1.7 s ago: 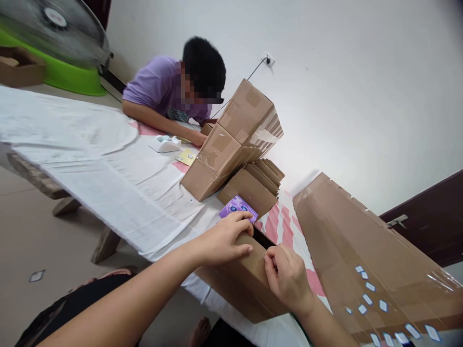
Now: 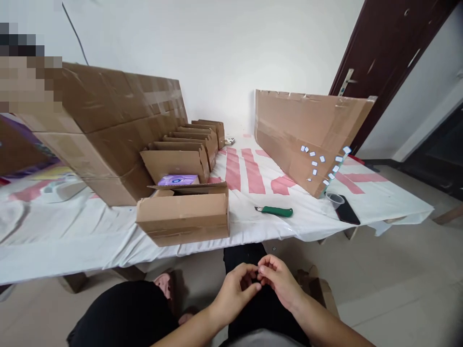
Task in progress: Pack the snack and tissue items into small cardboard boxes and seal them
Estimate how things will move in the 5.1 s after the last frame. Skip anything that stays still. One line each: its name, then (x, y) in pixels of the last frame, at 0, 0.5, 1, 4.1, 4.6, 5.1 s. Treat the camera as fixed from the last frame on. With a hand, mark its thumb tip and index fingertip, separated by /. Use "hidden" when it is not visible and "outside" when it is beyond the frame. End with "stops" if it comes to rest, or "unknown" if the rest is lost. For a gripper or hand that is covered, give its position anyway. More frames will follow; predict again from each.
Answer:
small cardboard box (green carton's box): (185, 214) (185, 214) (185, 214) hidden (183, 196) (171, 191)
green and white carton: hidden hidden hidden hidden (191, 171) (213, 141)
scrap of clear tape: (258, 273) (253, 282) (259, 300) hidden hidden hidden
left hand: (262, 284)/(261, 274) (253, 276)/(250, 286) (265, 298)/(259, 311) unknown
right hand: (258, 268)/(259, 267) (261, 291)/(255, 280) (264, 302)/(263, 306) unknown

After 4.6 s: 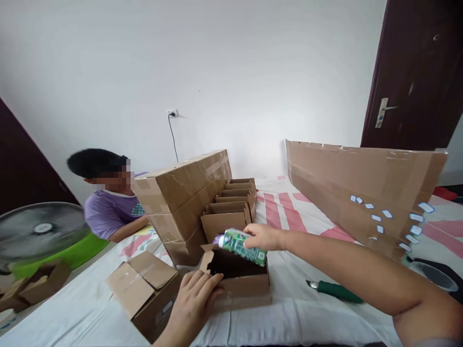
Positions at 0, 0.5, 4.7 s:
small cardboard box (green carton's box): (237, 273) (223, 230) (223, 230)
green and white carton: (244, 247) (258, 208) (220, 254)
left hand: (218, 285)/(223, 275) (241, 205)/(238, 200) (236, 261)/(240, 259)
right hand: (243, 248)/(242, 241) (259, 211)/(257, 200) (259, 328)/(253, 325)

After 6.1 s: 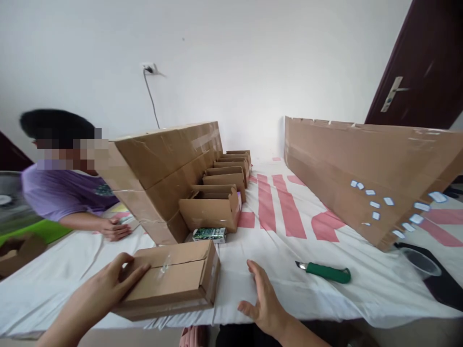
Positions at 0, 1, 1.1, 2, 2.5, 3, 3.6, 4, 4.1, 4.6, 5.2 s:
small taped cardboard box (pink pack's box): (170, 279) (236, 277) (237, 278) (241, 287) (241, 286) (239, 284) (239, 282) (239, 282) (239, 281) (240, 282) (234, 286)
green utility knife: (325, 272) (311, 268) (315, 263) (212, 267) (214, 268) (232, 267) (243, 266) (269, 262) (294, 254) (314, 270) (303, 271)
left hand: (144, 262)/(134, 265) (202, 273)/(208, 254) (200, 274)/(207, 255) (199, 280)/(206, 253) (198, 281)/(205, 252) (197, 282)/(203, 251) (197, 280)/(203, 251) (197, 278)/(202, 251) (197, 278)/(203, 250) (198, 277)/(203, 251) (196, 273)/(200, 254)
right hand: (239, 308)/(249, 264) (319, 272)/(312, 261) (320, 266)/(313, 254) (230, 266)/(214, 263) (232, 266)/(217, 263) (251, 264)/(235, 263) (263, 264)/(245, 264) (287, 260)/(269, 256) (299, 256)/(284, 245) (300, 255)/(297, 249) (242, 267)/(232, 265)

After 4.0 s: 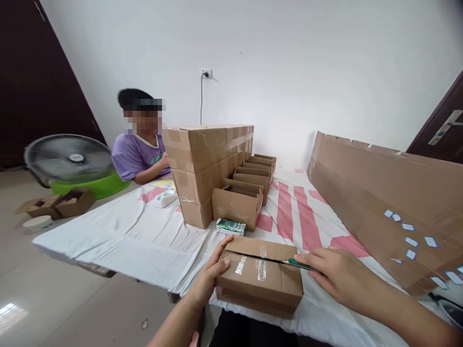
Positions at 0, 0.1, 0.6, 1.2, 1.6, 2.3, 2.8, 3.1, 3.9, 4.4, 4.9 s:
green utility knife: (298, 263) (323, 264) (335, 289) (333, 285) (331, 282) stops
right hand: (315, 267)/(296, 259) (327, 267)/(311, 253) (320, 270)/(317, 263) (268, 261)/(258, 257) (264, 259)/(258, 265) (267, 263)/(261, 270) (285, 244)/(284, 237) (273, 252)/(268, 236) (269, 255)/(264, 243) (267, 253)/(261, 248) (271, 245)/(272, 239)

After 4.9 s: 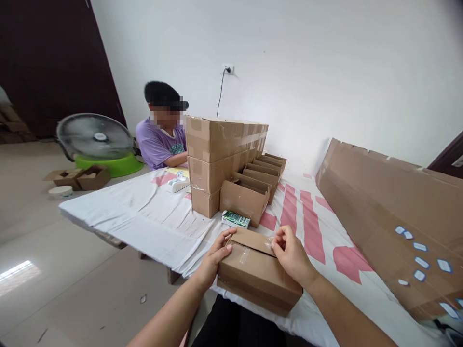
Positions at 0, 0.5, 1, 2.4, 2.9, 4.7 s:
small taped cardboard box (pink pack's box): (259, 271) (260, 261) (261, 260) (262, 259) (266, 258) (265, 264)
scrap of clear tape: (271, 242) (330, 263) (351, 340) outside outside hidden
right hand: (275, 241)/(277, 237) (331, 262)/(334, 261) (351, 340)/(356, 342) outside outside outside

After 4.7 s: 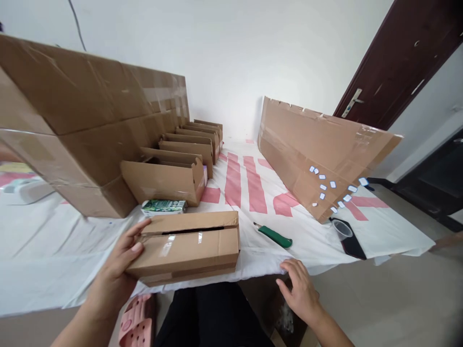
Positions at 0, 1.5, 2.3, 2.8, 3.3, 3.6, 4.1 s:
small taped cardboard box (pink pack's box): (187, 247) outside outside (63, 318) stops
pink wet wipes pack: hidden hidden (179, 235) (215, 167) (190, 145) (185, 141) (213, 217)
left hand: (149, 238)/(150, 221) (152, 324)/(163, 244) (142, 304)/(159, 248) (73, 233)/(75, 183) (203, 145)/(187, 128) (186, 138)/(173, 126) (206, 242)/(189, 191)

